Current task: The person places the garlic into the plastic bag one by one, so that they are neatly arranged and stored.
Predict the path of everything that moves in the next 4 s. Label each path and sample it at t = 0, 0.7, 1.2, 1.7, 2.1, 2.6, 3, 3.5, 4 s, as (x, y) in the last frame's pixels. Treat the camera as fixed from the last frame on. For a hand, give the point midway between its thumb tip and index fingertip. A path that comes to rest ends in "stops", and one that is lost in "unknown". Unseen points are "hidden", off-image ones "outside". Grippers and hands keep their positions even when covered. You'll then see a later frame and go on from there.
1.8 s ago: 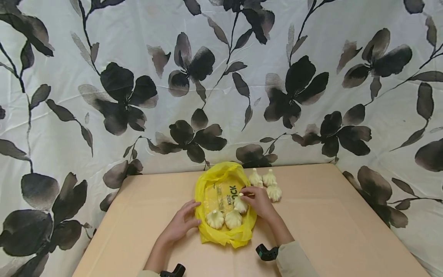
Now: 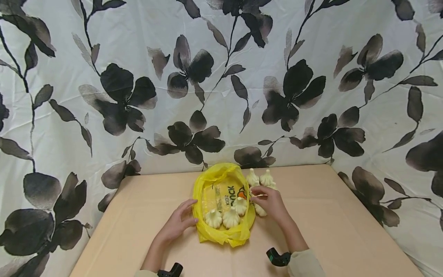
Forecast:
right hand: (250, 195) (259, 198) (263, 199) (265, 200) (265, 199) (265, 201) (264, 204) (263, 205) (260, 200)

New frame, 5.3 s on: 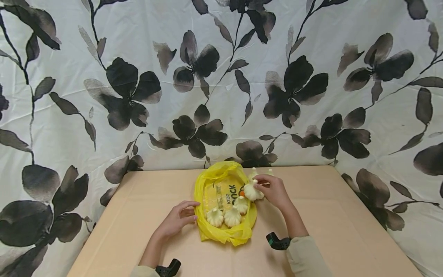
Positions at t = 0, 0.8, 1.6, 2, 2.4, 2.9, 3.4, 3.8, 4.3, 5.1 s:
white garlic bulb: (252, 191) (245, 187) (241, 184) (239, 186) (239, 188) (239, 189) (240, 187) stops
right hand: (253, 184) (246, 179) (242, 176) (239, 179) (239, 182) (239, 182) (240, 179) (243, 178) (249, 180) (261, 180)

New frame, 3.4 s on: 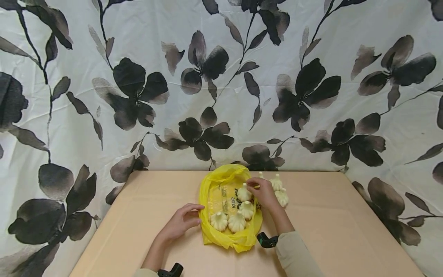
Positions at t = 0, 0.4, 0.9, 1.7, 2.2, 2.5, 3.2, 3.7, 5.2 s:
right hand: (245, 186) (248, 185) (254, 187) (267, 189) (274, 189) (278, 189) (284, 189) stops

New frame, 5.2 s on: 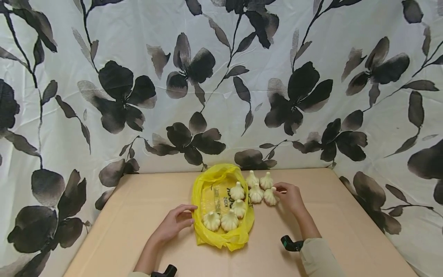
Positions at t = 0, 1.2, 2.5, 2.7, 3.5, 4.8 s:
white garlic bulb: (271, 196) (260, 202) (235, 193) (235, 189) (230, 186) (228, 192)
left hand: (194, 216) (187, 223) (190, 219) (193, 217) (197, 216) (196, 231)
right hand: (273, 190) (264, 195) (239, 185) (238, 181) (231, 179) (228, 184)

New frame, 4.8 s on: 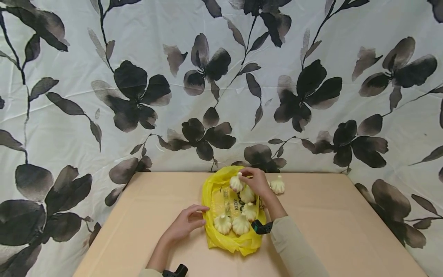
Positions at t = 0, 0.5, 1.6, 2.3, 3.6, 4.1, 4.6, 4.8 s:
right hand: (237, 176) (237, 176) (235, 179) (244, 174) (263, 177) (266, 181) stops

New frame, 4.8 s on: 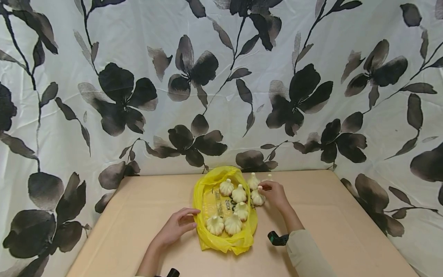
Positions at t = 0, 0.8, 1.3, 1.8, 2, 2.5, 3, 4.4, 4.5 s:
white garlic bulb: (258, 197) (259, 200) (259, 200) (253, 199) (249, 197) (236, 199) (226, 201) (212, 200) (212, 199)
left hand: (196, 219) (195, 223) (195, 224) (195, 225) (195, 226) (194, 227) stops
right hand: (258, 190) (260, 191) (260, 191) (254, 188) (249, 187) (236, 189) (225, 192) (211, 191) (211, 191)

